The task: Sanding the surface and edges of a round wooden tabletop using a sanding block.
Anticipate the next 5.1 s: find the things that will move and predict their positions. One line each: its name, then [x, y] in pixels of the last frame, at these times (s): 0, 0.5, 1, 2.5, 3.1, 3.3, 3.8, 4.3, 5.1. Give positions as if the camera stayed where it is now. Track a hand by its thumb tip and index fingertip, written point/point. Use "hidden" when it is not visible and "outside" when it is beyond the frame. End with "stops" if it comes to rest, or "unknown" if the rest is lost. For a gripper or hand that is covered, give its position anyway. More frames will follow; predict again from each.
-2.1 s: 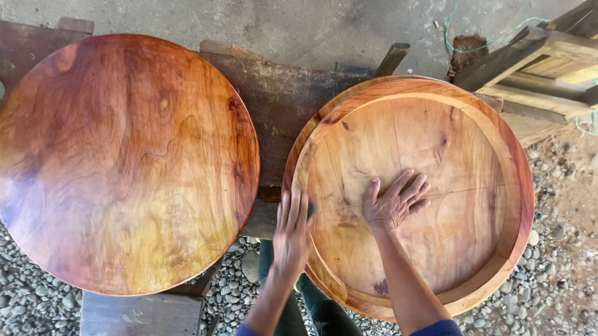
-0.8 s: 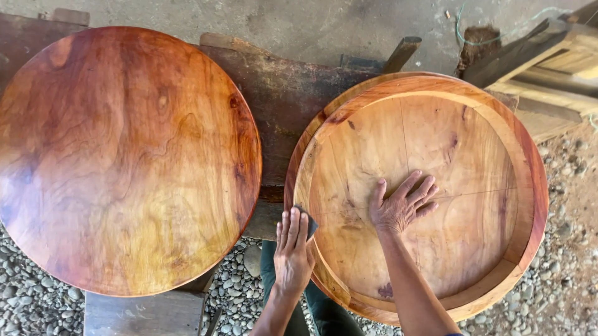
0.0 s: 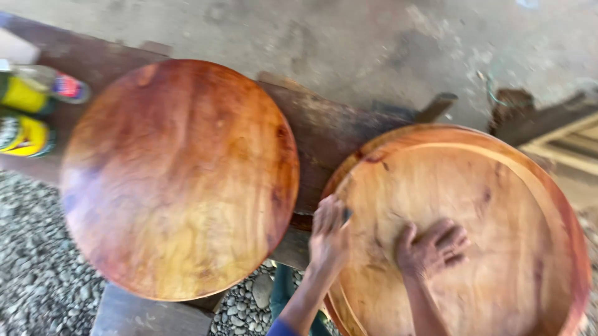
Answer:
dark sanding block: [344, 215] [335, 239] [341, 260] [352, 258] [350, 241] [370, 297] [372, 297] [389, 313] [348, 267]
left hand: [347, 225]/[338, 204] [335, 248]/[328, 228] [339, 272]/[338, 249] [357, 268]/[353, 248] [357, 256]/[354, 234] [376, 312]/[372, 288] [374, 307]/[371, 287] [397, 325]/[388, 302] [357, 280]/[341, 261]
right hand: [410, 225]/[450, 221] [410, 220]/[451, 217] [416, 219]/[456, 215] [459, 271]/[493, 254] [461, 263]/[498, 246] [468, 262]/[506, 245] [461, 255]/[499, 240] [460, 249]/[498, 230] [462, 251]/[500, 229]

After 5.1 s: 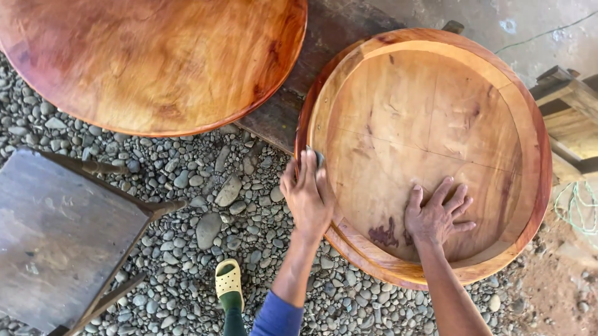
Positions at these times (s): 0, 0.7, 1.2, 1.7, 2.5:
dark sanding block: [315, 160] [310, 144] [309, 130] [312, 171] [319, 110]
left hand: [321, 172]/[310, 154] [314, 149]/[304, 134] [309, 139]/[306, 127] [308, 178]/[308, 163] [318, 119]/[315, 106]

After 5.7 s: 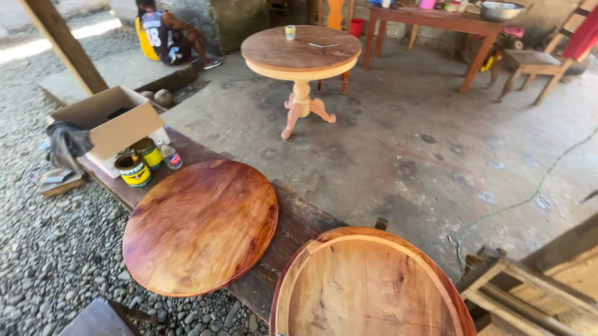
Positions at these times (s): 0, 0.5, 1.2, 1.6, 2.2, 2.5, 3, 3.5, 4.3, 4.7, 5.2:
dark sanding block: hidden hidden [302, 311] outside [299, 314] [311, 238] [320, 231] [305, 258] [279, 310] outside outside

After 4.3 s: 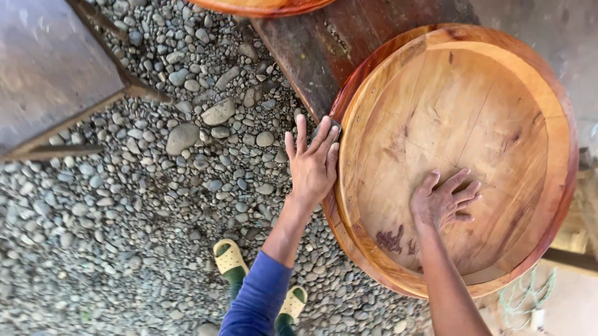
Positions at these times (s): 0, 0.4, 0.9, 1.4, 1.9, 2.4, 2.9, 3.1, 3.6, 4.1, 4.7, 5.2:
dark sanding block: [334, 129] [327, 209] [327, 219] [322, 218] [324, 225] [337, 186] [353, 138] [348, 220] [357, 178] [381, 114] [394, 109] [403, 98]
left hand: [335, 150]/[335, 131] [329, 219]/[322, 198] [326, 224]/[321, 207] [324, 225]/[319, 207] [326, 230]/[323, 210] [340, 204]/[336, 182] [351, 157]/[348, 136] [348, 224]/[347, 205] [355, 186]/[354, 165] [375, 128]/[379, 108] [390, 119]/[396, 99] [390, 107]/[411, 81]
right hand: [434, 173]/[470, 171] [429, 164]/[467, 162] [431, 163]/[470, 162] [432, 164]/[472, 162] [433, 164]/[473, 161] [432, 167]/[472, 164] [431, 168]/[471, 167] [431, 169]/[471, 169] [434, 175]/[475, 173] [435, 183]/[473, 181] [431, 190]/[467, 190] [426, 191]/[462, 194]

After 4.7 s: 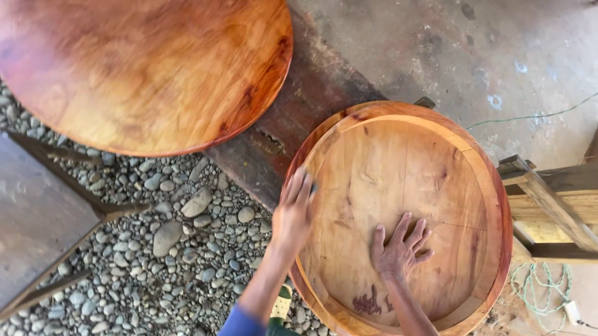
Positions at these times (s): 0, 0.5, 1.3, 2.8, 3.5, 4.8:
dark sanding block: [310, 187] [317, 170] [282, 218] [326, 132] [350, 141] [334, 141]
left hand: [311, 196]/[308, 178] [310, 180]/[317, 155] [272, 221]/[280, 209] [321, 139]/[324, 129] [341, 143]/[347, 136] [330, 145]/[343, 129]
right hand: [380, 228]/[411, 215] [376, 232]/[408, 220] [376, 187]/[407, 179] [358, 165]/[385, 154] [364, 164]/[393, 156] [362, 161]/[391, 155]

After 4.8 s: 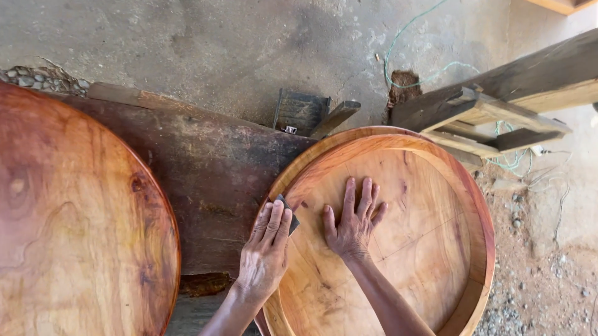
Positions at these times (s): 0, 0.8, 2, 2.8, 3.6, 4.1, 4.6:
dark sanding block: [288, 217] [339, 163] [291, 261] [317, 324] [316, 302] [311, 271] [308, 251]
left hand: [286, 221]/[290, 199] [321, 180]/[328, 155] [301, 288]/[297, 269] [324, 334]/[316, 315] [320, 312]/[312, 297] [316, 278]/[305, 261] [303, 264]/[306, 241]
right hand: [327, 206]/[353, 180] [329, 204]/[354, 178] [338, 208]/[364, 181] outside/[405, 314] outside/[403, 322] unknown

